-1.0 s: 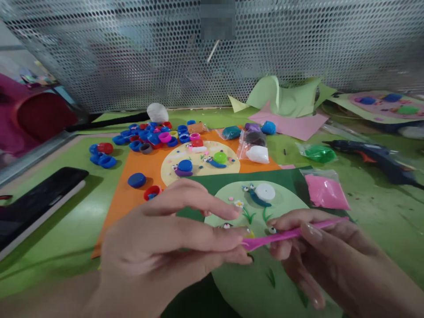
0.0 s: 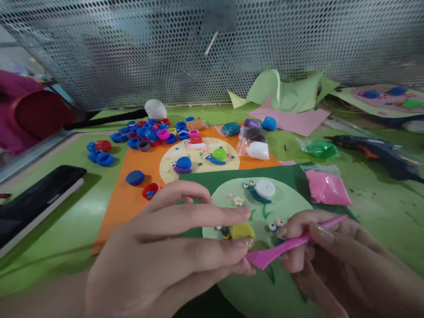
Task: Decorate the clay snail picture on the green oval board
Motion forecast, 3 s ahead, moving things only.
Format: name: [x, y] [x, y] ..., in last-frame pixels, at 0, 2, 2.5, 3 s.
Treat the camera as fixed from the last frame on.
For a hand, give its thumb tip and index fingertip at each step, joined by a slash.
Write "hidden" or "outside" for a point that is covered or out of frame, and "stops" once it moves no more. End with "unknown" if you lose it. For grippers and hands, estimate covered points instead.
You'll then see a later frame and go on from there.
pink plastic sculpting tool: [297, 242] [294, 239] [297, 241] [301, 230]

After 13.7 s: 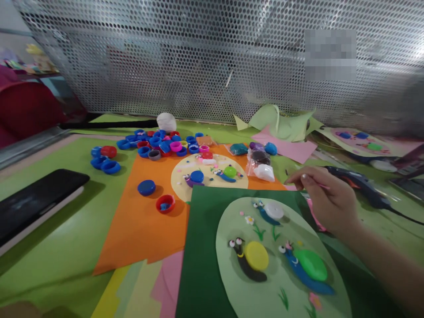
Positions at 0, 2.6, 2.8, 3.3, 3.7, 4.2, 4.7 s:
bag of white clay: [263, 172] [263, 172] [263, 172] [263, 172] [289, 166] [325, 162] [290, 183]
right hand: [300, 177]/[285, 185] [287, 174]/[288, 169] [281, 178]/[282, 173] [260, 177]/[264, 165] [282, 174]/[286, 162] [305, 171]/[307, 160] [288, 188]/[287, 176]

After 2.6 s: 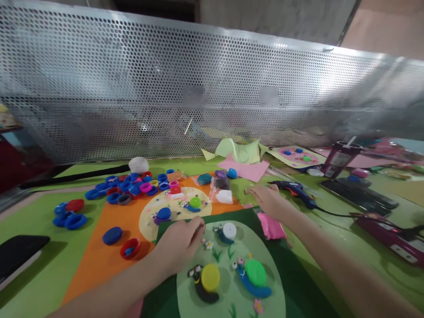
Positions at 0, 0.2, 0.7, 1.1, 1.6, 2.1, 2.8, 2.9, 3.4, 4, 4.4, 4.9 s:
bag of white clay: [223, 196] [223, 196] [223, 196] [234, 193] [242, 190] [234, 208] [229, 202] stops
bag of green clay: hidden [265, 191] [265, 191] [265, 191] [265, 191] [265, 191] [265, 191] [265, 191] [265, 191] [243, 197] [236, 206] [225, 227]
bag of pink clay: [272, 226] [272, 226] [272, 226] [272, 226] [272, 226] [272, 226] [266, 228] [264, 227] [246, 206] stops
left hand: [201, 228]/[201, 236] [202, 229]/[201, 237] [203, 230]/[202, 235] [203, 232]/[203, 231] [203, 231]/[202, 235] [202, 232]/[203, 236] [201, 235]/[202, 237] [202, 235]/[203, 237] [206, 237]/[203, 236] [203, 235]/[204, 237] [203, 235]/[204, 237] [209, 236]/[207, 229]
right hand: [246, 196]/[246, 191] [241, 200]/[242, 196] [224, 203]/[226, 191] [235, 199]/[236, 188] [245, 195]/[244, 186] [245, 209]/[244, 199] [254, 219]/[271, 221] [253, 216]/[269, 219] [259, 191]/[266, 191] [250, 199]/[242, 191] [242, 209]/[239, 202] [236, 219]/[229, 216]

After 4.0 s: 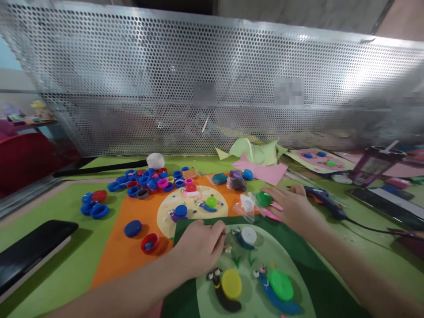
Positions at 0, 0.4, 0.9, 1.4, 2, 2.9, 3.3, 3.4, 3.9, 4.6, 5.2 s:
bag of green clay: [263, 200] [256, 209] [249, 231] [250, 238] [251, 235] [247, 236] [248, 237] [248, 237] [250, 231] [255, 222] [270, 198]
left hand: [220, 235]/[221, 237] [220, 235]/[221, 237] [230, 238]/[228, 230] [231, 241]/[228, 229] [227, 238]/[223, 227] [230, 235]/[207, 186] [232, 232]/[203, 180] [233, 231]/[204, 180] [230, 221]/[205, 182] [226, 218]/[210, 185] [235, 228]/[216, 189]
right hand: [269, 203]/[261, 193] [262, 212]/[259, 205] [258, 222]/[250, 219] [258, 225]/[252, 229] [257, 229]/[253, 227] [255, 231]/[254, 233] [252, 235]/[255, 235] [252, 234]/[255, 235] [252, 235]/[255, 228] [257, 223]/[261, 219] [271, 201]/[277, 197]

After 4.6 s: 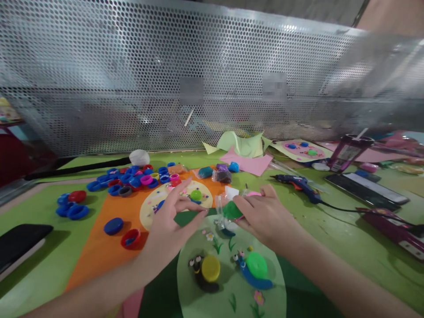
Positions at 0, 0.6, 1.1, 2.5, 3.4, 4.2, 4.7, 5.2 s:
pink plastic sculpting tool: hidden hidden hidden hidden [290, 209] [255, 213] [254, 228] [235, 196]
bag of green clay: [230, 210] [249, 188] [251, 184] [246, 188] stops
left hand: [204, 209]/[189, 178] [211, 217]/[195, 181] [215, 223]/[196, 181] [218, 230]/[199, 188] [228, 260]/[217, 202] [224, 292]/[216, 200] [225, 264]/[219, 202] [224, 265]/[215, 204]
right hand: [236, 212]/[240, 208] [253, 191]/[259, 187] [254, 188]/[257, 181] [261, 181]/[255, 183] [307, 170]/[275, 205] [280, 186]/[269, 211] [278, 190]/[273, 218] [276, 214]/[254, 226]

